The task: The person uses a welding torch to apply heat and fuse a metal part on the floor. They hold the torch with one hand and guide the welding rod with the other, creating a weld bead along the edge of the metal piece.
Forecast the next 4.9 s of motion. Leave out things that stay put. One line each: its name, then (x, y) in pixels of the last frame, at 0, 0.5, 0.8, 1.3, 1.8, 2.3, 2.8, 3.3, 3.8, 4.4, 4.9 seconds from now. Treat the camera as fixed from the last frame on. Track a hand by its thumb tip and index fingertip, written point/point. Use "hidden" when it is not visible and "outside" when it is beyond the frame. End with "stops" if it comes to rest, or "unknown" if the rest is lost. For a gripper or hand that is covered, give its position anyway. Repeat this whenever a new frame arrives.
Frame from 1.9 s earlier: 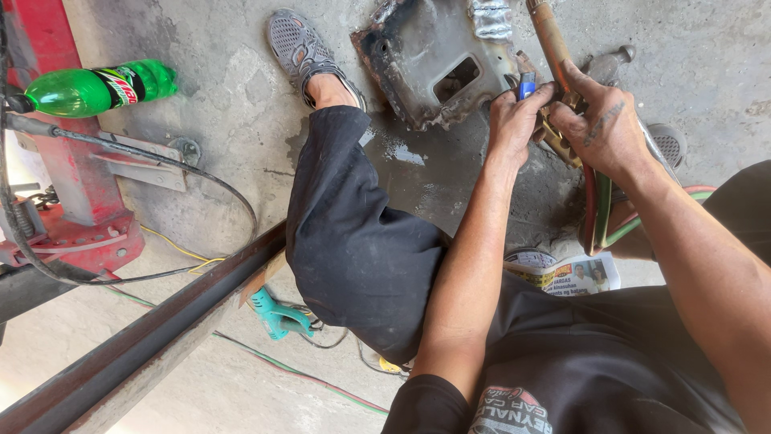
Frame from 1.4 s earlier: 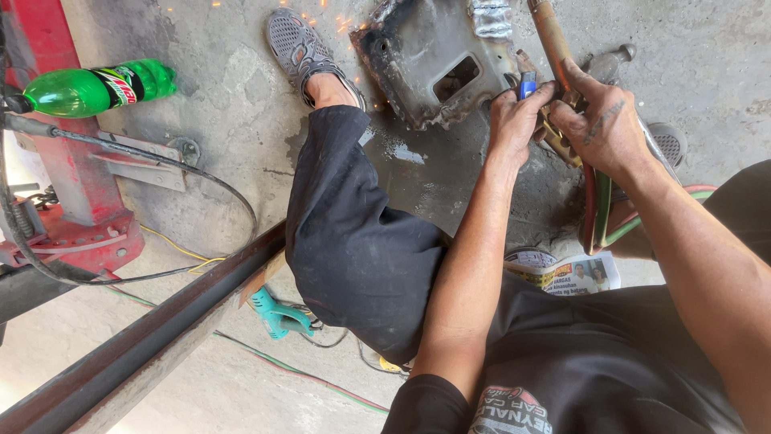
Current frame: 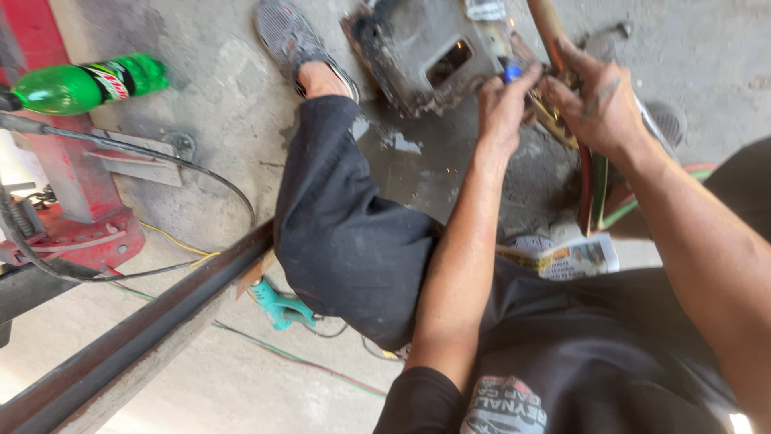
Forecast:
brass gas torch with hoses: (559, 51) (568, 51) (570, 42) (585, 57) (593, 96) (571, 117) (566, 105) stops
blue lighter: (512, 71) (524, 123) (521, 116) hidden hidden hidden hidden hidden hidden hidden hidden
locking pliers: (545, 116) (545, 116) (545, 102) (525, 127) (526, 186) (530, 166) (525, 153) stops
gray metal part with rectangular hole: (423, 41) (423, 41) (423, 41) (419, 35) (431, 85) (433, 85) (428, 94) stops
left hand: (531, 67)/(533, 79) (555, 103)/(539, 130) (561, 95)/(549, 103) (536, 107)/(526, 115) (536, 167)/(527, 172) (557, 157)/(548, 167) (545, 139)/(551, 163) (550, 133)/(528, 152) (554, 130)/(553, 157) stops
right hand: (547, 84)/(566, 38) (559, 80)/(574, 32) (560, 76)/(574, 30) (573, 95)/(587, 46) (584, 134)/(598, 79) (561, 156)/(577, 105) (555, 145)/(574, 98) (558, 153)/(571, 106) (562, 154)/(569, 102) (561, 152)/(574, 102) (563, 147)/(576, 99)

